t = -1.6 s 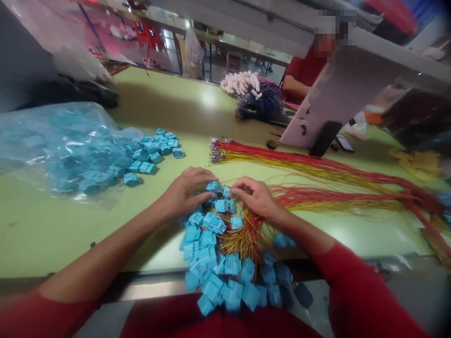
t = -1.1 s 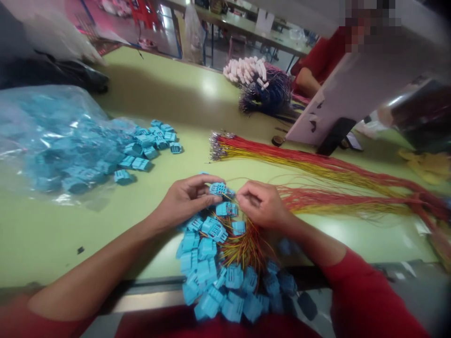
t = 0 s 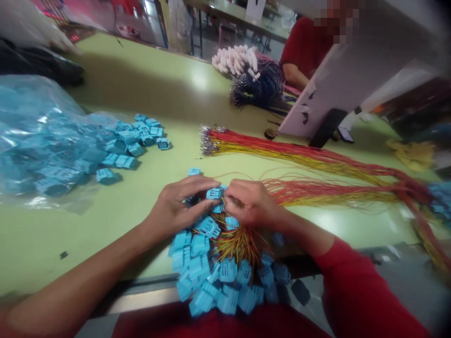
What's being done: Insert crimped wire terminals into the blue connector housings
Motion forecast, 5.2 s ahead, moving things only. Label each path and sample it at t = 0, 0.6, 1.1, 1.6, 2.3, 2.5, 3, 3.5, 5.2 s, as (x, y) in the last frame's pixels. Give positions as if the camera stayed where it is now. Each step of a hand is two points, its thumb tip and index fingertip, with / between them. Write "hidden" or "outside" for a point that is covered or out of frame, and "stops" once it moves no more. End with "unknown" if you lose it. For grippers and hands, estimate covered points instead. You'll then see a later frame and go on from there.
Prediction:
wire harness bundle with blue connectors: (236, 239) (236, 239) (236, 239) (248, 220) (257, 227) (272, 233) (279, 197) (255, 203) (238, 210)
blue connector housing: (214, 193) (212, 195) (202, 192) hidden hidden hidden hidden hidden hidden
left hand: (216, 199)/(224, 185) (217, 202)/(223, 189) (207, 197)/(208, 189) (263, 195)/(249, 186) (296, 213)/(282, 203) (318, 227)/(315, 222) (306, 205)/(314, 199) (289, 212)/(304, 189) (273, 213)/(269, 205)
right hand: (230, 197)/(231, 205) (229, 199)/(229, 204) (247, 197)/(241, 182) (275, 203)/(258, 170) (293, 200)/(298, 196) (318, 198)/(321, 196) (319, 202)/(316, 186) (300, 203)/(305, 203) unknown

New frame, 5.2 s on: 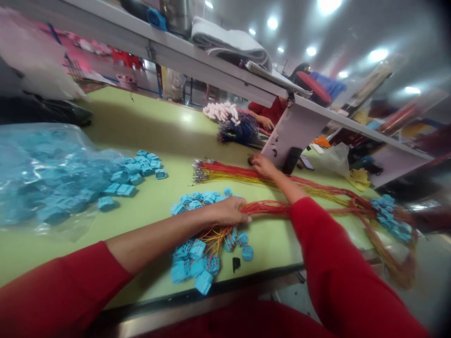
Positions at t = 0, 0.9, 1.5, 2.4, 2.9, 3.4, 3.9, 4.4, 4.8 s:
black tape roll: hidden (257, 214) (254, 215) (245, 211) (249, 193) (246, 191) (264, 201) (249, 198) (251, 221)
left hand: (252, 223)/(249, 218) (251, 207)/(250, 199) (256, 210)/(247, 209) (246, 201)/(243, 197) (247, 208)/(244, 206) (251, 209)/(242, 210) (251, 213)/(248, 205) (247, 210)/(244, 205) (261, 215)/(247, 211)

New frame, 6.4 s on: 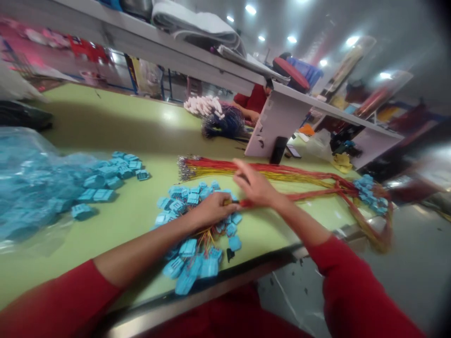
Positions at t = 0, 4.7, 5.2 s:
wire harness bundle with blue connectors: (210, 225) (373, 196) (373, 196)
black tape roll: (243, 177) (248, 157) (248, 157)
right hand: (234, 180)/(228, 164) (335, 190)/(338, 187) (337, 185)/(336, 184)

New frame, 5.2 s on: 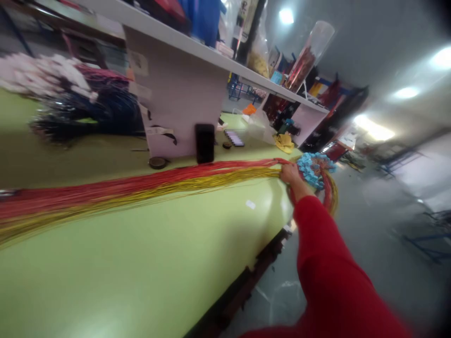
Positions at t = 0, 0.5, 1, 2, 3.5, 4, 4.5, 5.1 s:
bunch of yellow wires: (169, 189) (139, 191) (159, 184) (76, 228) (184, 250) stops
bunch of red wires: hidden hidden hidden hidden (178, 176) (171, 179) (143, 175) outside
bundle of red and yellow wires: (162, 179) (162, 179) (162, 179) (162, 179) (162, 179) (162, 179) (162, 179) (128, 197)
right hand: (282, 172)/(282, 169) (201, 176)/(199, 171) outside/(31, 222) unknown

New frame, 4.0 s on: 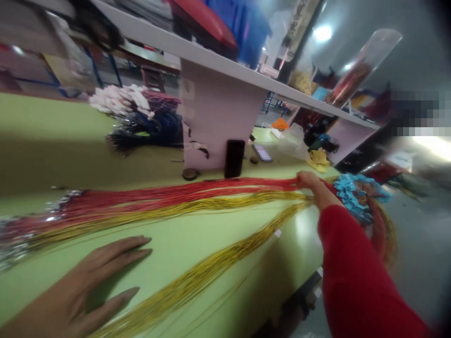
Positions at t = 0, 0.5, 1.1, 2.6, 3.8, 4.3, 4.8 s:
bunch of red wires: (197, 189) (153, 199) outside hidden hidden hidden hidden
bundle of red and yellow wires: (162, 207) (162, 207) (145, 214) (172, 203) (150, 225) stops
right hand: (295, 182)/(297, 179) (219, 185)/(219, 184) (84, 193)/(105, 195) (220, 188)/(217, 184) (12, 306)/(14, 300) (13, 308)/(14, 302) outside

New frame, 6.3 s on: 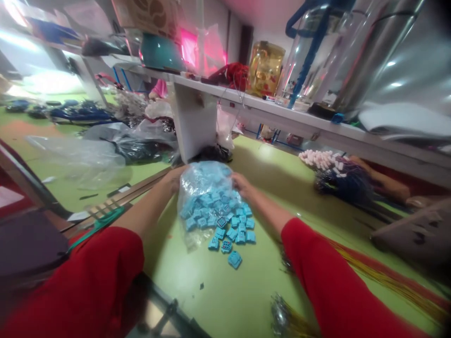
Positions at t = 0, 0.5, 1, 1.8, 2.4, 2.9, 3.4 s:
clear plastic bag of blue connectors: hidden (207, 187) (199, 186) (199, 184) (194, 174) (187, 174) (187, 174)

